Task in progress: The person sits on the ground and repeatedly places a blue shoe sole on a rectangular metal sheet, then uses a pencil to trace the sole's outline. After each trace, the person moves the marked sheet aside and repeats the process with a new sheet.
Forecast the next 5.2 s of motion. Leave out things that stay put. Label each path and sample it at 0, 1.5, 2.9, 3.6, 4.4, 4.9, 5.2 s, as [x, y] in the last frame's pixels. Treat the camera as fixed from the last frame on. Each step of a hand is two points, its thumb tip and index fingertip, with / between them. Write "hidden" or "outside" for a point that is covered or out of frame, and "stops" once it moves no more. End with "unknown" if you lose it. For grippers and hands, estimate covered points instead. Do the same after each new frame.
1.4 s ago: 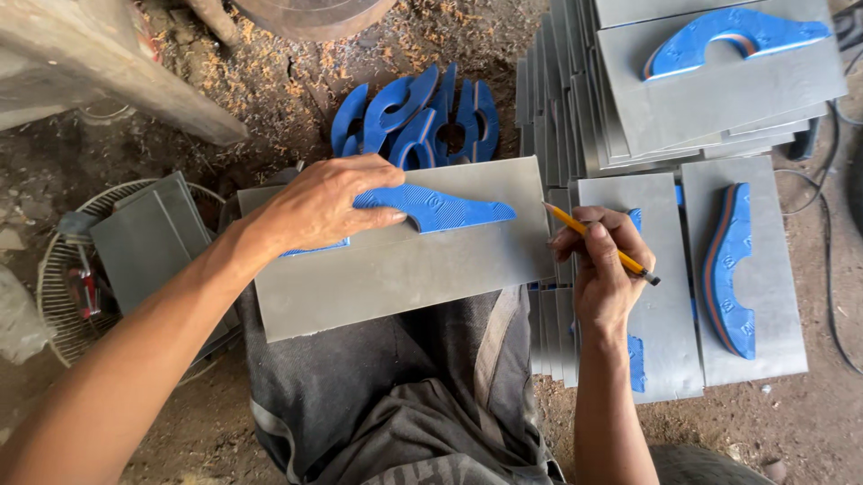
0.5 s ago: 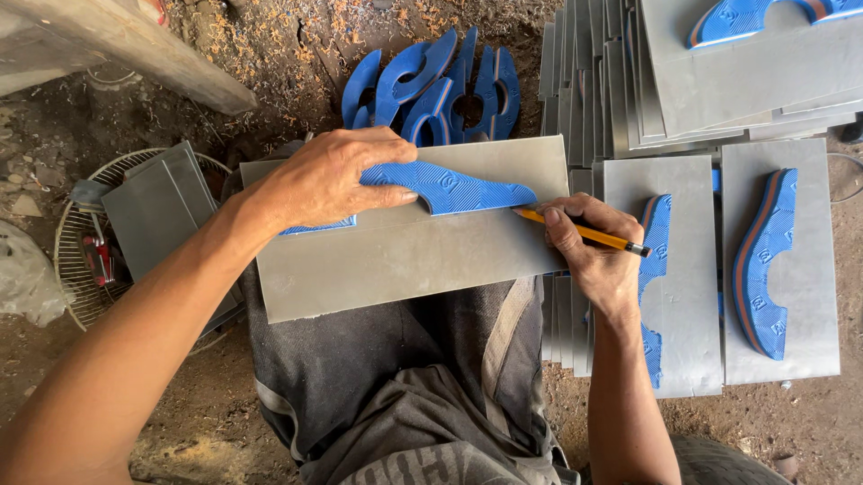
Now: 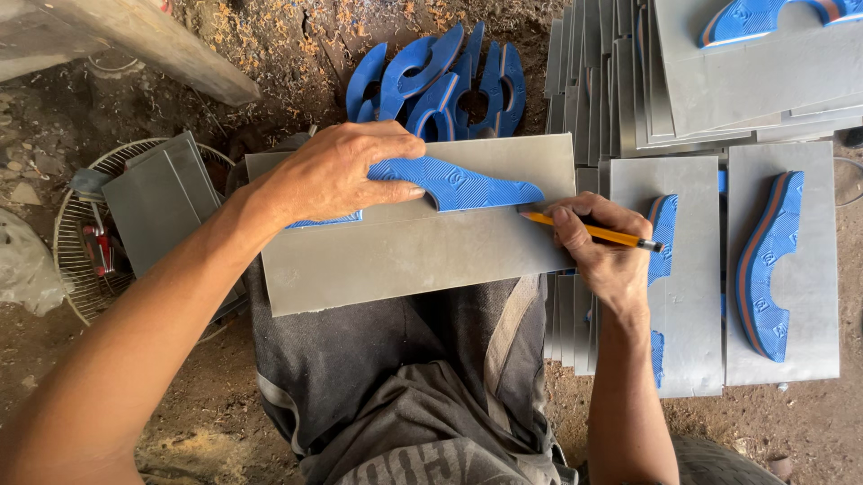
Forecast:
yellow pencil: [591, 230] [521, 238] [442, 231] [390, 237] [436, 315] [772, 362] [769, 304]
rectangular metal sheet: [415, 224] [366, 223] [334, 229] [324, 233] [369, 240] [819, 294] [803, 255]
blue arched foam sole piece: [423, 179] [376, 184] [354, 191] [344, 192] [384, 182] [783, 226] [798, 203]
left hand: [415, 198]/[420, 156] [425, 191]/[435, 151] [441, 189]/[451, 143] [441, 183]/[453, 143] [419, 172]/[416, 126] [697, 192]/[677, 149] [757, 184]/[741, 150]
right hand: [558, 210]/[554, 211] [488, 216]/[482, 218] [409, 216]/[409, 219] [357, 229]/[361, 224] [411, 320]/[412, 322] [727, 329]/[750, 319] [726, 274]/[767, 277]

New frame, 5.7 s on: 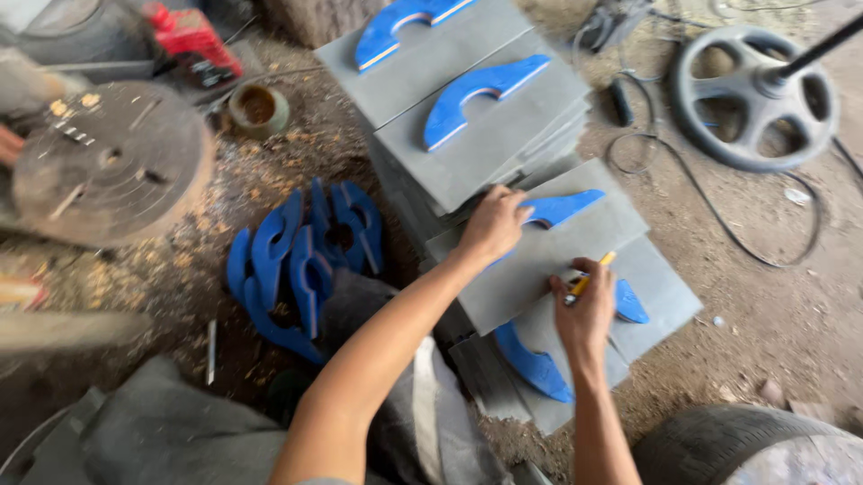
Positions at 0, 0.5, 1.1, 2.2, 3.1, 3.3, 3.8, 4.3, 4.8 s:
yellow pencil: [588, 278] hidden hidden [391, 288] [323, 310] [319, 313] [320, 304] [436, 270] [421, 315]
rectangular metal sheet: [537, 245] hidden hidden [543, 227] stops
rectangular metal sheet: outside outside outside [281, 367] [292, 357] [296, 353] [285, 362] [262, 391] [262, 389]
blue arched foam sole piece: hidden hidden [251, 253] [321, 275] [274, 331] [275, 330] [270, 333] [257, 348] [257, 348]
left hand: [535, 209]/[530, 197] [147, 368]/[139, 359] outside [248, 318]/[244, 322] [279, 348]/[278, 305] [281, 344]/[279, 302] [271, 351]/[272, 310] [253, 360]/[253, 327] [255, 362]/[254, 323]
right hand: [557, 283]/[579, 268] [333, 280]/[337, 269] [250, 282]/[261, 259] [372, 333]/[383, 274] [324, 350]/[302, 306] [319, 356]/[299, 309] [325, 346]/[298, 299] [423, 251]/[411, 249] [403, 304]/[393, 310]

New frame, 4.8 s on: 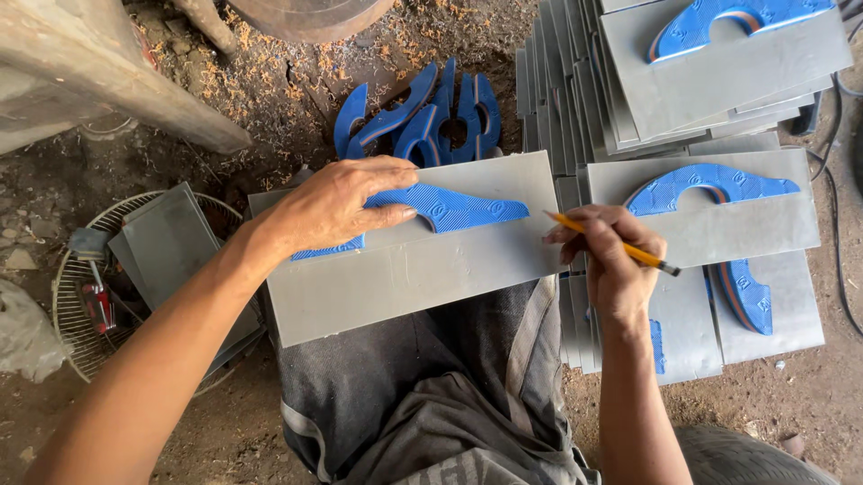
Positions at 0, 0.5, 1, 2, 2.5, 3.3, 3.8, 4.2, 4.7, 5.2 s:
yellow pencil: [612, 242] [572, 240] [564, 241] [510, 254] [513, 252] [429, 257] [435, 256] [432, 255] [387, 269] [384, 270]
rectangular metal sheet: [407, 248] [406, 246] [413, 245] [419, 242] [417, 240] [426, 232] stops
blue arched foam sole piece: [411, 205] [412, 204] [411, 206] [410, 201] [410, 202] [418, 194] stops
left hand: [409, 217]/[414, 177] [404, 219]/[409, 180] [403, 220]/[406, 182] [414, 217]/[414, 178] [417, 216]/[417, 178] [425, 208]/[428, 169] [432, 207]/[434, 167] [429, 209]/[433, 171] [434, 204]/[441, 171] [430, 207]/[435, 174]
right hand: [594, 223]/[575, 224] [539, 226]/[531, 223] [530, 226]/[526, 226] [477, 239]/[473, 238] [479, 235]/[478, 235] [396, 247]/[396, 249] [401, 244]/[401, 246] [400, 243]/[398, 245] [353, 262]/[356, 256] [352, 263]/[355, 257]

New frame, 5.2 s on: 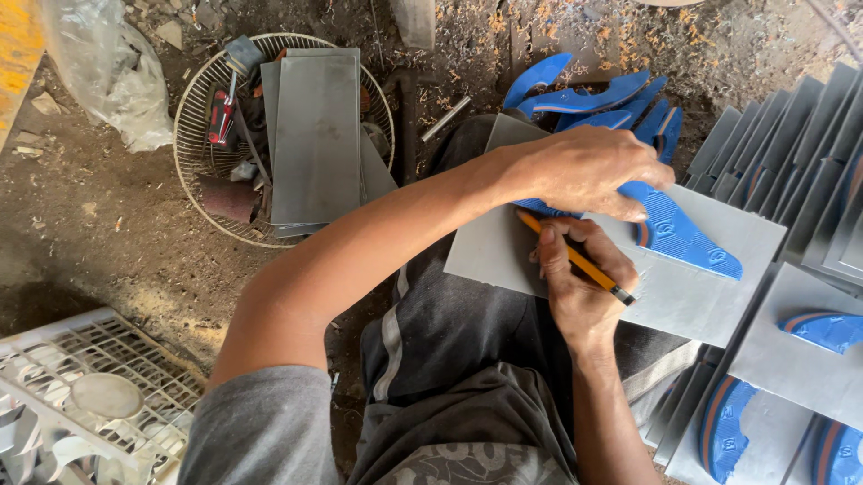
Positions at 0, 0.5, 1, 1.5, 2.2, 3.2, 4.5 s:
yellow pencil: [574, 256] [588, 346] outside outside [801, 393] hidden [414, 112]
rectangular metal sheet: [612, 234] [601, 252] outside outside hidden hidden hidden
blue arched foam sole piece: [632, 203] [642, 209] outside [860, 484] hidden hidden hidden
rectangular metal sheet: [317, 139] [317, 139] [317, 139] [317, 139] [317, 139] [328, 145] [352, 104]
blue arched foam sole piece: hidden hidden hidden hidden hidden [551, 90] [395, 106]
left hand: [634, 220]/[655, 191] [622, 215]/[645, 161] outside [802, 463]/[816, 441] [584, 171]/[584, 161] [335, 168]/[272, 147] [310, 117]/[311, 120]
right hand: [549, 232]/[547, 226] [562, 340]/[552, 342] outside outside [766, 370]/[782, 367] [493, 121]/[507, 119] [391, 128]/[402, 91]

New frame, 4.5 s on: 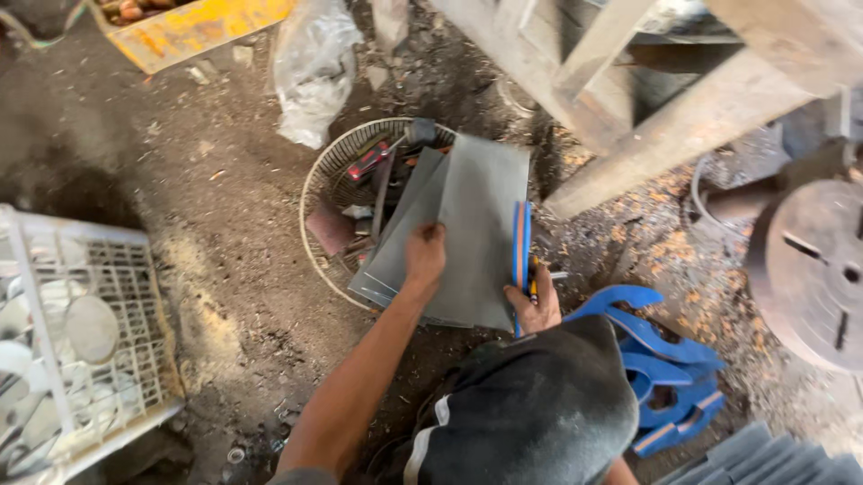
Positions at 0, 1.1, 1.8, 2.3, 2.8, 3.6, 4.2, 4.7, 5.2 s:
yellow pencil: [533, 283] outside outside outside outside outside outside outside outside
rectangular metal sheet: [479, 232] outside outside outside outside outside outside outside outside
blue arched foam sole piece: [520, 267] outside outside outside outside outside outside stops
left hand: [441, 220]/[437, 219] outside outside outside outside outside stops
right hand: [507, 282]/[532, 259] outside outside outside outside outside outside outside outside

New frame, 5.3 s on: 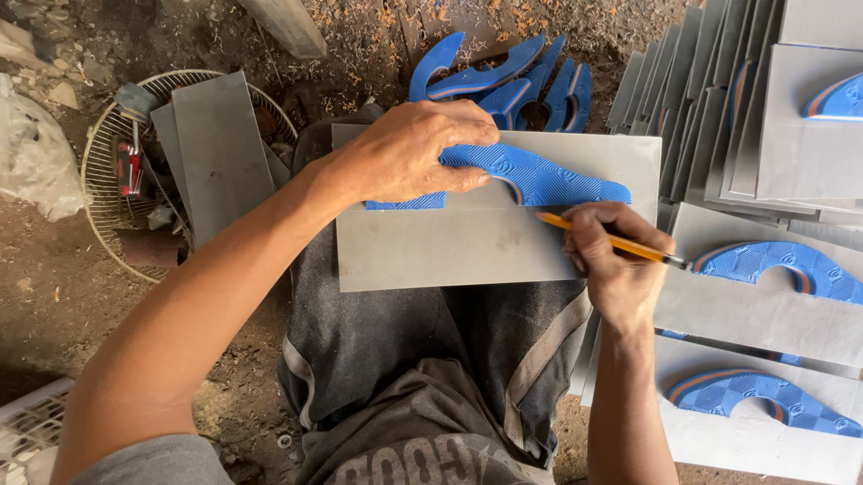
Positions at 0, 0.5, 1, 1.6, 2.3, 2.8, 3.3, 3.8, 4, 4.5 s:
yellow pencil: [614, 241] [510, 232] [511, 230] [464, 243] [456, 232] [605, 358] outside outside outside [681, 258]
rectangular metal sheet: [496, 209] [504, 200] [503, 198] [504, 197] [504, 193] [486, 214] [776, 348] [815, 339] [821, 342] hidden
blue arched foam sole piece: [499, 163] [503, 158] [503, 157] [504, 156] [506, 153] [506, 160] [763, 336] [793, 332] [800, 337] hidden
left hand: [484, 182]/[491, 141] [494, 180]/[504, 132] [494, 179]/[506, 133] [499, 175]/[512, 132] [500, 170]/[515, 128] [488, 170]/[481, 135] [754, 368]/[728, 350] [797, 350]/[771, 350] [800, 353]/[772, 354] [395, 126]/[400, 109]
right hand: [578, 215]/[571, 212] [472, 213]/[474, 209] [472, 213]/[475, 210] [429, 227]/[433, 222] [423, 219]/[426, 210] [580, 335]/[580, 316] [844, 403]/[859, 396] outside outside [652, 244]/[651, 236]

